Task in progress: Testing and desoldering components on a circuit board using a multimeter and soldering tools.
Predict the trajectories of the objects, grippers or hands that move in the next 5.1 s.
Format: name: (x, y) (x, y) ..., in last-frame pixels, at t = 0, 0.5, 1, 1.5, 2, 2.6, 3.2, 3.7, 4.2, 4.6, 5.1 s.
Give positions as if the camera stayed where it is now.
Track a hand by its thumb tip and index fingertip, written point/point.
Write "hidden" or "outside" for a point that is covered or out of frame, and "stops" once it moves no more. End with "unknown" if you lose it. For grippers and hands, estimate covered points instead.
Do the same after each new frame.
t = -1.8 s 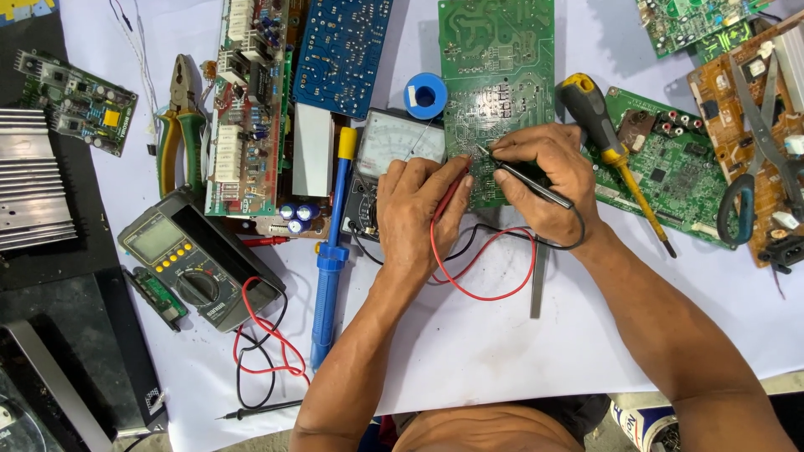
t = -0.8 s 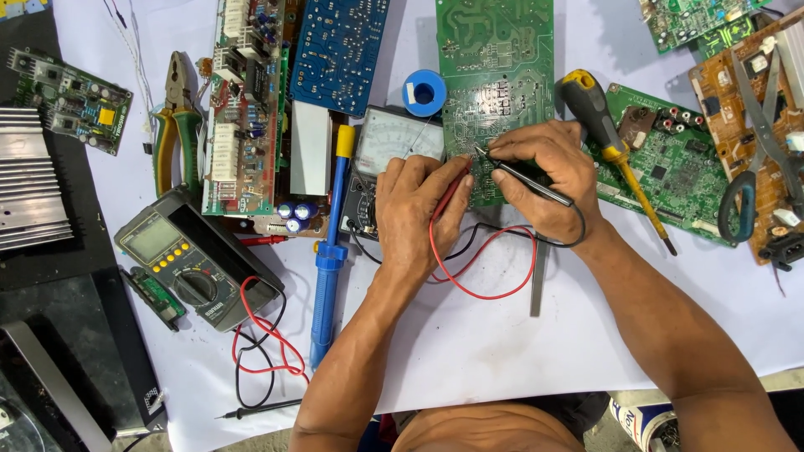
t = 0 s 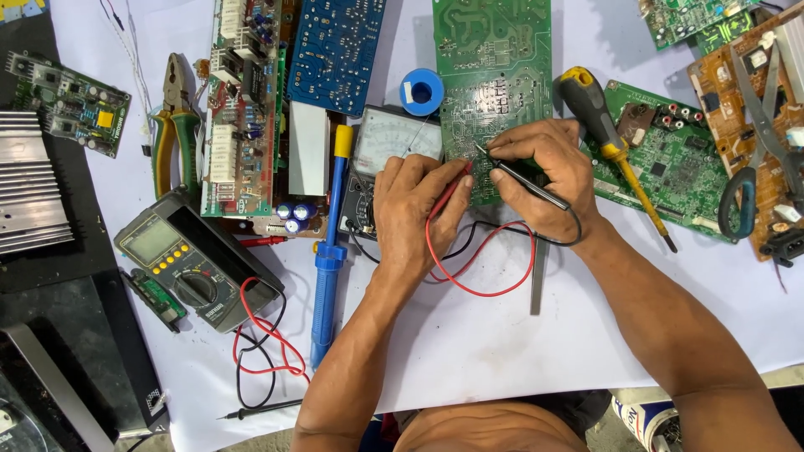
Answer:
red multimeter probe: (447, 192) (448, 191) (448, 191) (438, 193) (439, 193) (439, 188) (437, 188) (433, 196) (427, 191) stops
black multimeter probe: (528, 182) (532, 188) (531, 188) (528, 187) (522, 188) (522, 185) (522, 186) (516, 190) (520, 190) (506, 193) (501, 195)
left hand: (468, 177)/(465, 162) (470, 176)/(467, 159) (469, 175)/(466, 159) (457, 169)/(457, 156) (460, 172)/(458, 159) (459, 169)/(456, 155) (457, 169)/(456, 154) (453, 173)/(454, 164) (447, 170)/(448, 160) stops
right hand: (490, 169)/(492, 156) (493, 176)/(496, 166) (492, 174)/(494, 165) (489, 173)/(489, 166) (486, 171)/(485, 158) (488, 166)/(486, 151) (486, 171)/(485, 156) (481, 179)/(478, 167) (481, 179)/(479, 166) (473, 182)/(468, 162) (471, 190)/(463, 166)

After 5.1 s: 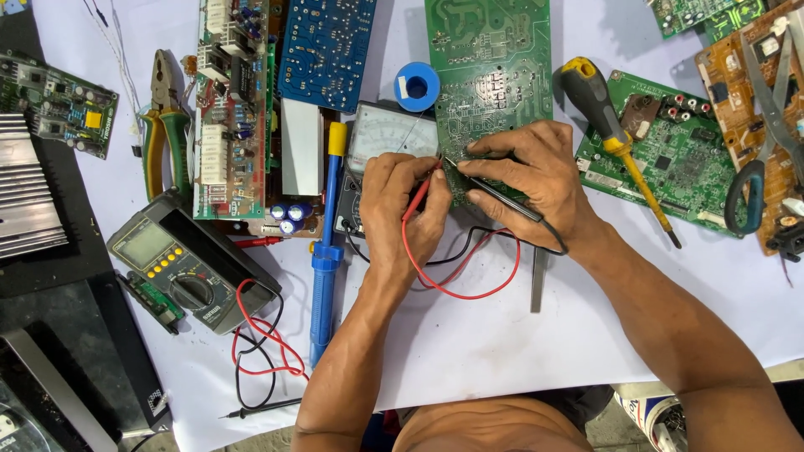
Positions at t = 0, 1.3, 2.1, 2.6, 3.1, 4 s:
left hand: (438, 168)/(437, 161) (438, 169)/(438, 162) (437, 168)/(438, 164) (438, 169)/(438, 165) (436, 177)/(437, 175) (441, 186)/(441, 179)
right hand: (468, 190)/(459, 166) (470, 188)/(461, 167) (472, 189)/(462, 171) (471, 188)/(461, 170) (475, 198)/(465, 184) (472, 198)/(466, 184)

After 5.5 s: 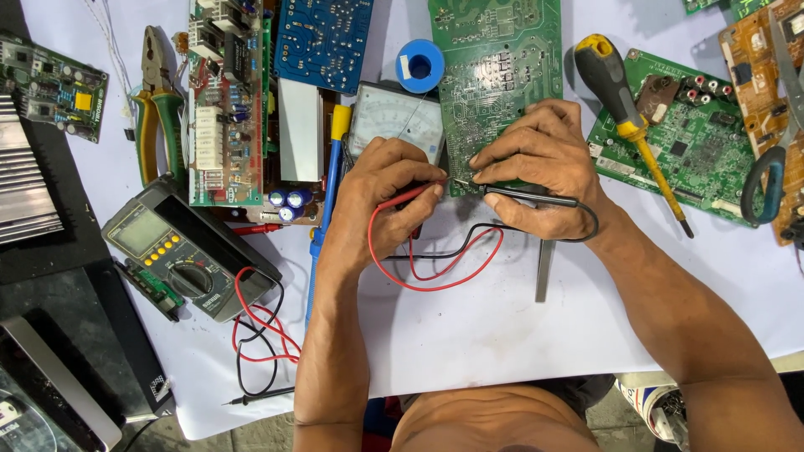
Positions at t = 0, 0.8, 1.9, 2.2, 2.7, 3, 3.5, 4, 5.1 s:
right hand: (483, 195)/(476, 183) (482, 184)/(476, 174) (483, 192)/(476, 183) (483, 189)/(478, 180) (480, 184)/(475, 173) stops

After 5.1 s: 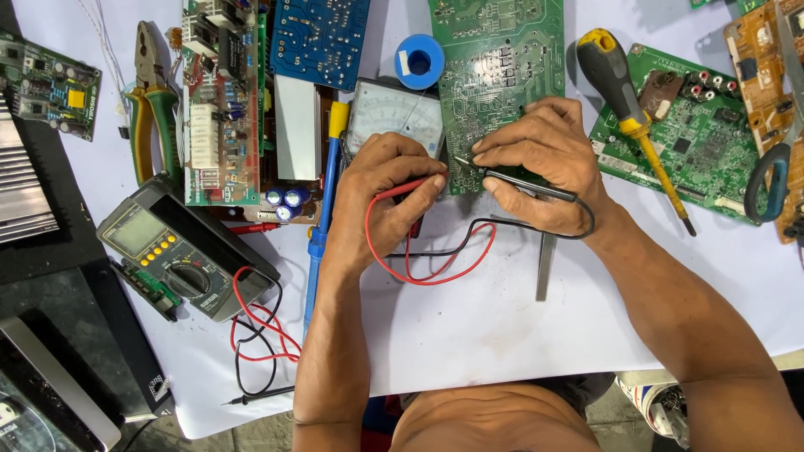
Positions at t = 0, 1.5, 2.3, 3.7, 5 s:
left hand: (443, 178)/(447, 170) (442, 162)/(442, 150) (440, 156)/(439, 143) (440, 159)/(442, 149) (441, 173)/(445, 162)
right hand: (482, 180)/(477, 167) (476, 172)/(472, 154) (473, 173)/(472, 147) (480, 181)/(471, 164) (486, 184)/(478, 173)

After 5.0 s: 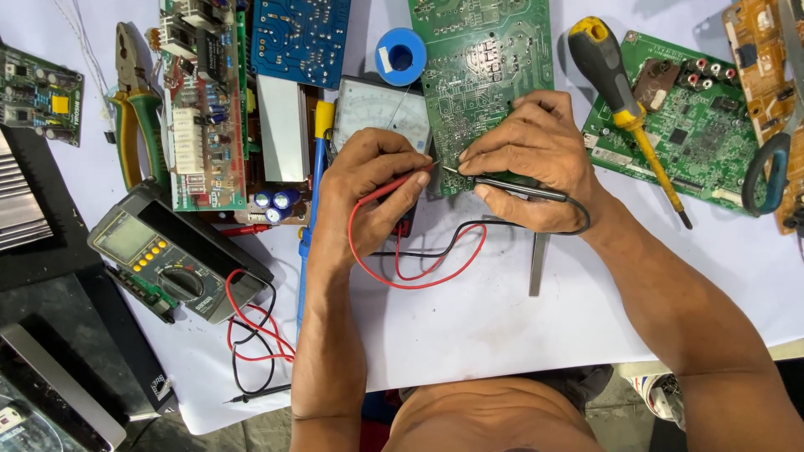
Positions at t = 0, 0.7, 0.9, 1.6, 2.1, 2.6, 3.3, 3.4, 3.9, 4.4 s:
red multimeter probe: (391, 187) (396, 170) (393, 173) (397, 171) (407, 178) (413, 175) (424, 177) (425, 179) stops
black multimeter probe: (511, 187) (501, 178) (504, 180) (503, 181) (516, 178) (527, 176) stops
left hand: (426, 175)/(430, 164) (423, 155)/(426, 136) (424, 157)/(427, 141) (426, 156)/(428, 140) (443, 159)/(442, 141) (447, 158)/(448, 139) (457, 156)/(456, 137) stops
right hand: (473, 185)/(464, 174) (467, 172)/(461, 155) (467, 177)/(460, 162) (467, 172)/(457, 157) (478, 165)/(470, 154) (493, 162)/(487, 151) (492, 155)/(485, 142) stops

